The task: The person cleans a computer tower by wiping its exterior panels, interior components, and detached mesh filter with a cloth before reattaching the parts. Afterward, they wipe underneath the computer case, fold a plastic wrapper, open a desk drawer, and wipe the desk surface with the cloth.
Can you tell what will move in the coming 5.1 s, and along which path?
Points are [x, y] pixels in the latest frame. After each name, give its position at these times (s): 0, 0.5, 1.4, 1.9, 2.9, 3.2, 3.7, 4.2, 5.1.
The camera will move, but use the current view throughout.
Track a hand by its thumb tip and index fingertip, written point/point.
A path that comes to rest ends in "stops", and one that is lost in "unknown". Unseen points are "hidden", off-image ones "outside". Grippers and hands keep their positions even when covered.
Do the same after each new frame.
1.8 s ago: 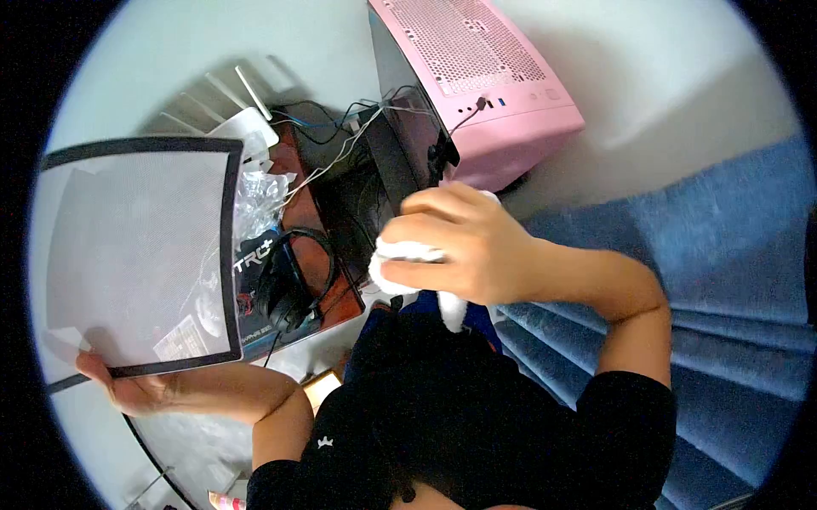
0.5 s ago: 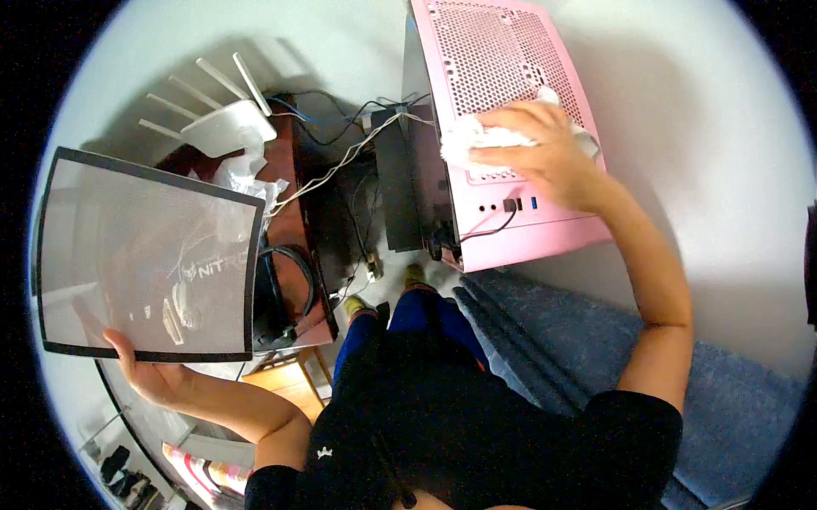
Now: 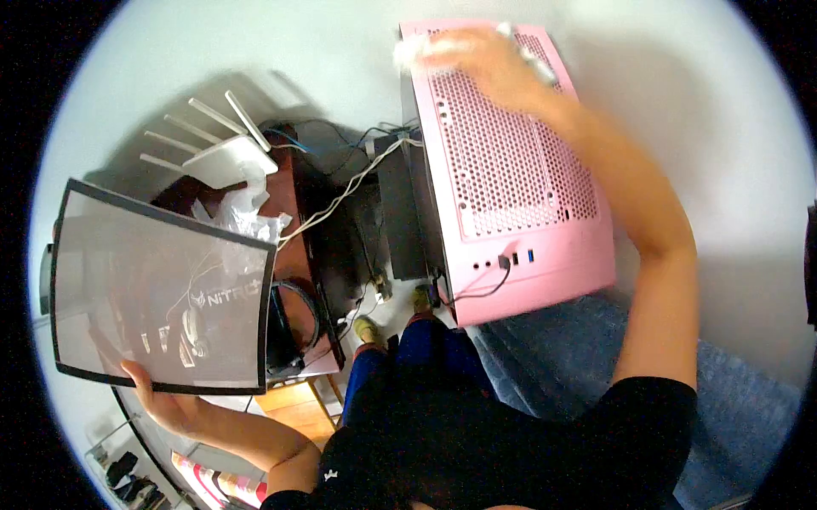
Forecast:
white cleaning cloth: [453, 48] [514, 15] [645, 420] [614, 280] [480, 91] [416, 96] [532, 48] [607, 251] [637, 265]
mesh dust filter panel: [161, 293] [160, 264] [160, 341] [141, 394] [149, 337] [151, 307] [161, 270] [198, 301] [149, 380]
left hand: [127, 367]/[129, 336] [121, 335]/[127, 307] [131, 352]/[137, 324] [131, 394]/[131, 367] [146, 386]/[148, 359] [139, 362]/[144, 330] [133, 332]/[138, 301] [144, 328]/[151, 304] [125, 386]/[89, 312]
right hand: [454, 58]/[419, 61] [539, 32]/[508, 13] [705, 425]/[700, 359] [645, 266]/[653, 209] [470, 92]/[440, 64] [414, 104]/[383, 82] [530, 47]/[532, 23] [610, 256]/[627, 223] [654, 267]/[653, 261]

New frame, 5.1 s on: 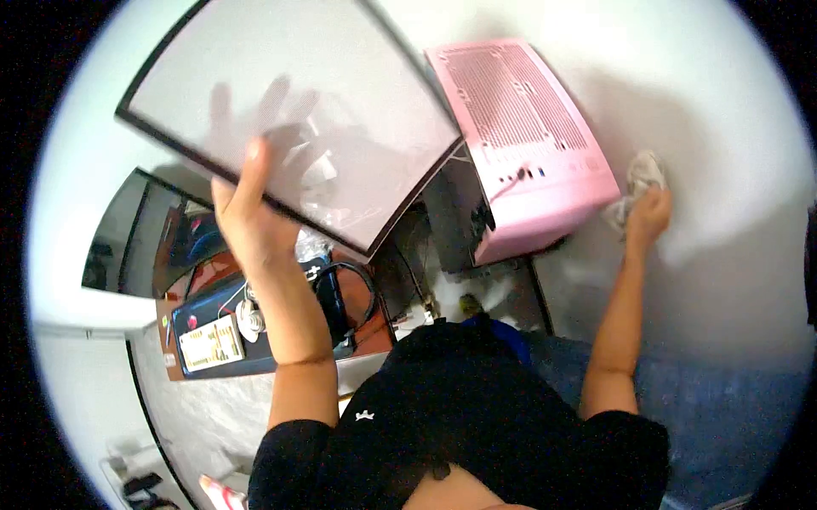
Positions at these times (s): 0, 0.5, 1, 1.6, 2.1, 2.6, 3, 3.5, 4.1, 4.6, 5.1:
white cleaning cloth: [638, 187] [626, 185] [603, 178] [602, 177] [607, 167] [611, 175] [626, 186] [540, 170] [336, 268] [315, 247] [274, 265]
mesh dust filter panel: [300, 115] [538, 94] [502, 99] [512, 103] [513, 107] [516, 105] [510, 103] [494, 87] stops
left hand: [259, 141]/[244, 116] [490, 83]/[527, 71] [456, 93]/[479, 72] [454, 93]/[487, 77] [454, 94]/[488, 82] [454, 94]/[473, 78] [487, 118]/[481, 86] [462, 197]/[431, 136] [290, 281]/[333, 238] [232, 261]/[260, 240] [212, 225]/[243, 211]
right hand: [651, 182]/[652, 182] [655, 144]/[641, 114] [611, 141]/[602, 115] [612, 140]/[600, 121] [628, 128]/[605, 121] [635, 135]/[613, 128] [656, 146]/[629, 138] [584, 110]/[519, 105] [348, 234]/[350, 230] [391, 160]/[392, 153] [332, 230]/[343, 202]

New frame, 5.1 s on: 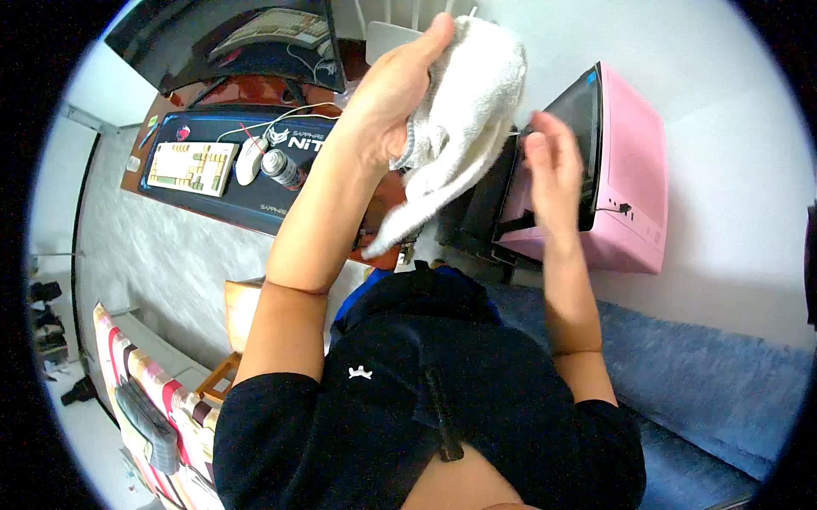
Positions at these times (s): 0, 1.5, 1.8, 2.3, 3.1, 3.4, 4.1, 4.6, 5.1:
white cleaning cloth: [462, 115] [567, 154] [564, 168] [582, 127] [566, 91] [516, 154] [509, 182] [532, 205] [498, 245]
left hand: [438, 22]/[481, 44] [580, 176]/[579, 162] [564, 193]/[568, 174] [593, 151]/[595, 124] [567, 88]/[564, 85] [516, 153]/[515, 154] [509, 181]/[506, 182] [533, 216]/[527, 207] [497, 241]/[492, 240]
right hand: [524, 135]/[533, 120] [686, 222]/[692, 217] [665, 212]/[665, 207] [663, 211]/[662, 206] [663, 209]/[662, 208] [677, 235]/[676, 234] unknown

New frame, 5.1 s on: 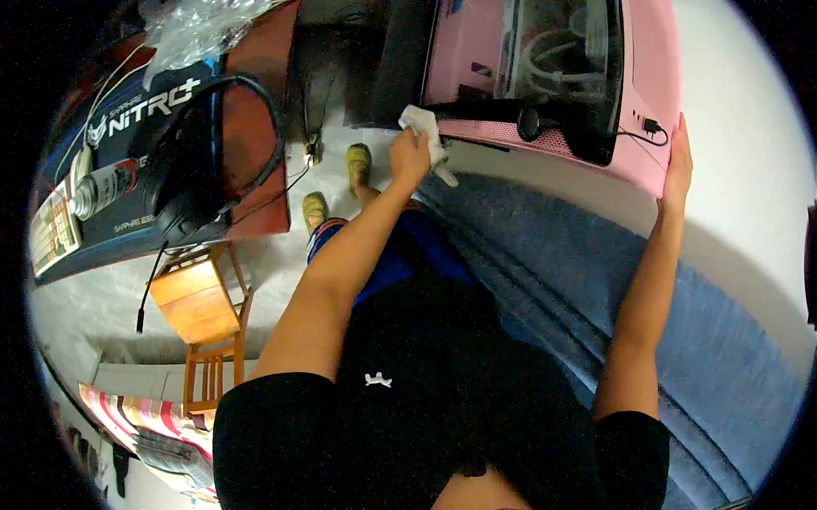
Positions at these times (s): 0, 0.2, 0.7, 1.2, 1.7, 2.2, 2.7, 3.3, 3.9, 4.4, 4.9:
white cleaning cloth: [426, 138] [451, 149] [473, 154] [516, 157] [540, 152] [500, 133] [460, 125] [438, 122] [566, 311] [552, 301] [522, 274]
black earphones with USB cable: [531, 122] [531, 122] [533, 119] [594, 19] [658, 38] [650, 41] [650, 50] stops
left hand: [424, 133]/[416, 132] [450, 139]/[441, 131] [475, 148]/[464, 139] [522, 161]/[513, 138] [540, 175]/[539, 148] [503, 166]/[501, 133] [469, 150]/[456, 115] [440, 137]/[436, 109] [506, 353]/[587, 246] [517, 231]/[520, 183] [497, 275]/[509, 242]
right hand: [680, 131]/[677, 115] [683, 135]/[684, 120] [630, 142]/[628, 121] [705, 74]/[677, 75] [699, 89]/[683, 84] [671, 62]/[674, 61] [742, 164]/[732, 153] [702, 188]/[697, 176] [580, 363]/[614, 262] [587, 332]/[627, 303] [548, 295]/[555, 239]

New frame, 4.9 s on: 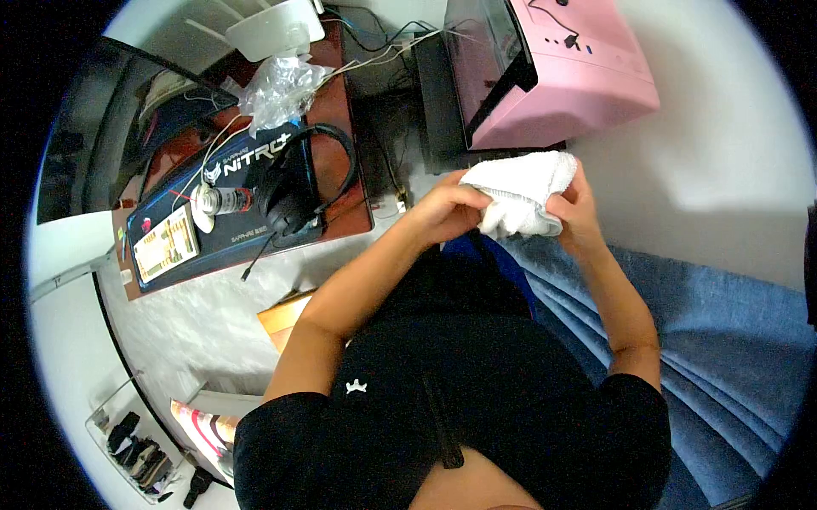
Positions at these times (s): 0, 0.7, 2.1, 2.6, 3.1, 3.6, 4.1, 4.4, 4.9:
white cleaning cloth: [521, 191] [515, 117] [564, 148] [631, 123] [606, 102] [578, 94] [533, 109] [539, 67] [548, 29]
left hand: [491, 190]/[506, 173] [460, 165]/[460, 147] [649, 386]/[674, 369] [633, 303]/[657, 271] [537, 46]/[500, 29] [443, 29]/[434, 20] [428, 57]/[395, 39] [425, 59]/[386, 44] [429, 74]/[394, 54]
right hand: [545, 198]/[543, 159] [502, 130]/[519, 115] [558, 139]/[556, 137] [631, 125]/[623, 117] [599, 98]/[592, 91] [581, 105]/[572, 95] [535, 107]/[530, 111] [537, 88]/[536, 76] [556, 35]/[555, 25]

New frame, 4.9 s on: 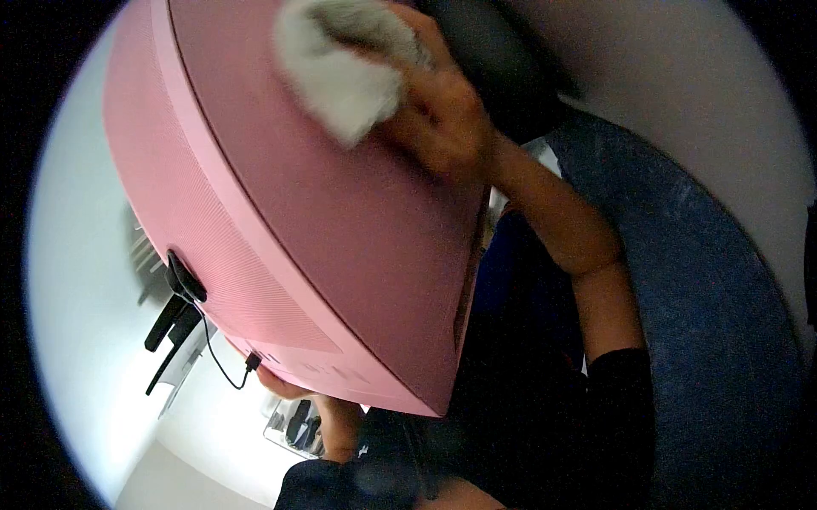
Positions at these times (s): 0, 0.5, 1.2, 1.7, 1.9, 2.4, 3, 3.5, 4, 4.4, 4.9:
white cleaning cloth: [345, 64] [405, 133] [482, 238] [507, 197] [509, 182] [511, 230] [514, 203] [512, 217] [485, 318] [504, 274] [506, 186]

